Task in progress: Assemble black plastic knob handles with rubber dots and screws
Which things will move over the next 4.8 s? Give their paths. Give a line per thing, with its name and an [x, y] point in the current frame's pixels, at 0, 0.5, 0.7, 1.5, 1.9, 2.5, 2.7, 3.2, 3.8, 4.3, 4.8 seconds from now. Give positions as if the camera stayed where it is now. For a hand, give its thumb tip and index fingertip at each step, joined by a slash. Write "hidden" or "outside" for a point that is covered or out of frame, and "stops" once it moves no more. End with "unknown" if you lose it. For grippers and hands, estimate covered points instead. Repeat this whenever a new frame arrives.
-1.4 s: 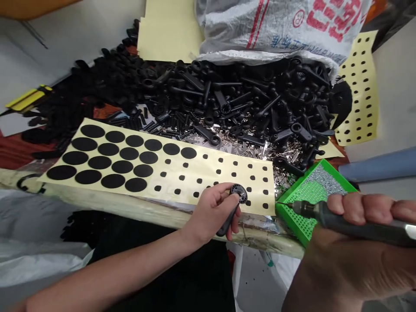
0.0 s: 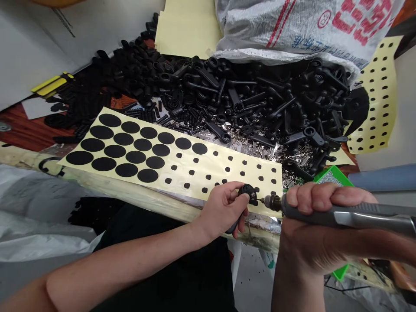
gray electric screwdriver: [351, 215] hidden hidden outside outside outside outside outside [395, 244] [345, 213] [326, 206]
left hand: [254, 195]/[255, 195] [254, 199]/[252, 202] [253, 198]/[252, 201] [259, 202]/[254, 195] [257, 201]/[253, 196] [258, 203]/[255, 198] [258, 203]/[255, 198] [258, 207]/[257, 200] [257, 210]/[260, 206] [255, 210]/[258, 204] [253, 209]/[257, 204]

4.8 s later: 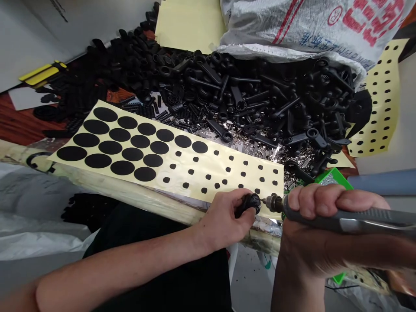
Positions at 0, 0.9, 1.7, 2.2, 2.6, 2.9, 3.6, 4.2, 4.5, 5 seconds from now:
black plastic knob handle: [248, 205] [248, 202] [203, 222] [191, 231] [182, 228] [190, 211] [191, 213] [147, 218] [80, 175] [122, 179]
round black adhesive rubber pad: [153, 160] [153, 160] [153, 160] [153, 160] [153, 160] [153, 160] [153, 160] [153, 160] [153, 160] [148, 168]
left hand: [254, 211]/[258, 206] [254, 209]/[258, 201] [198, 233]/[212, 193] [186, 232]/[179, 186] [194, 237]/[195, 175] [190, 225]/[194, 177] [192, 228]/[204, 199] [157, 242]/[167, 215] [92, 196]/[107, 164] [102, 188]/[130, 179]

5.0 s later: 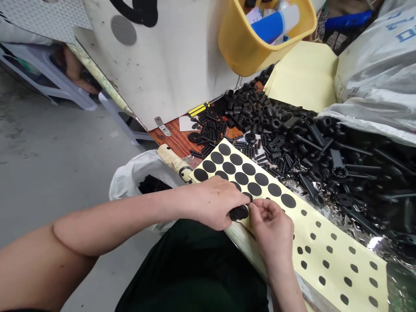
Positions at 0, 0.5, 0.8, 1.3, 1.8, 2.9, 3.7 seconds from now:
black plastic knob handle: [239, 211] [238, 202] [240, 201] [292, 240] stops
round black adhesive rubber pad: [248, 204] [245, 211] [244, 211] [327, 253] [304, 243] [297, 239] [297, 238]
left hand: [227, 215]/[241, 211] [235, 212]/[246, 205] [235, 211]/[255, 204] [307, 260]/[299, 229] [298, 253]/[301, 234] [297, 252]/[300, 237] [298, 254]/[302, 238]
right hand: [250, 202]/[253, 206] [250, 207]/[249, 208] [255, 210]/[256, 213] [341, 265]/[359, 256] [318, 255]/[329, 247] [310, 250]/[321, 243] [311, 249]/[322, 242]

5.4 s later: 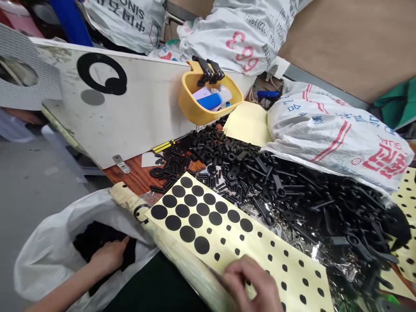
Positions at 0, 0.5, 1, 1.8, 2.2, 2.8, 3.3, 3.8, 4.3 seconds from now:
black plastic cylindrical sleeve: hidden hidden hidden hidden hidden [263, 247] [258, 271] [257, 276] [254, 276]
small black coil spring: hidden hidden hidden hidden [258, 198] [282, 253] [269, 277] [264, 280] hidden
left hand: [119, 255]/[135, 248] outside/[235, 304] unknown

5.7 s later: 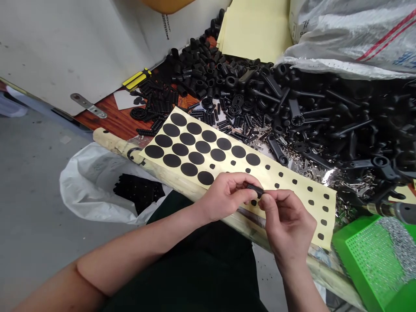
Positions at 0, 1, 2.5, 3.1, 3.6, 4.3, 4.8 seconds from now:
left hand: [258, 194]/[264, 192] [255, 190]/[261, 187] [260, 192]/[262, 181] [260, 192]/[262, 185] [258, 189]/[261, 182] [258, 190]/[260, 177] [261, 184]/[257, 178]
right hand: [265, 197]/[264, 198] [263, 189]/[262, 196] [264, 187]/[262, 186] [264, 190]/[262, 192] [266, 191]/[261, 188] [266, 184]/[263, 187] [266, 187]/[264, 184]

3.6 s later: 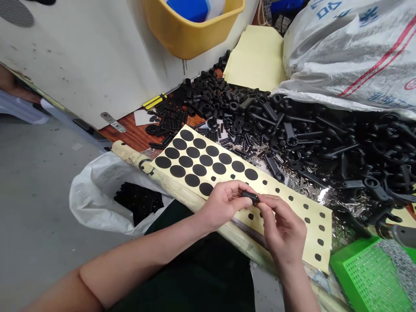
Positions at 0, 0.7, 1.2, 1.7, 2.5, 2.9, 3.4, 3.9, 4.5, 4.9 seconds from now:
black plastic cylindrical sleeve: [250, 197] [251, 196] [253, 198] [247, 191] [221, 180] [223, 179] [226, 181] stops
small silver metal pin: hidden hidden hidden hidden hidden hidden [310, 193] [295, 201] [290, 191] [288, 192]
left hand: [254, 203]/[257, 196] [254, 203]/[256, 191] [256, 198]/[253, 192] [245, 196]/[250, 193] [217, 177]/[223, 173] [216, 177]/[222, 174] [254, 156]/[262, 158] [250, 133]/[246, 130] [261, 130]/[258, 123] [262, 130]/[260, 129]
right hand: [261, 204]/[257, 202] [261, 198]/[259, 201] [261, 201]/[260, 198] [272, 193]/[271, 192] [262, 165]/[255, 164] [263, 167]/[258, 160] [318, 192]/[315, 184] [309, 203]/[301, 201] [300, 192]/[298, 196] [298, 191]/[291, 193]

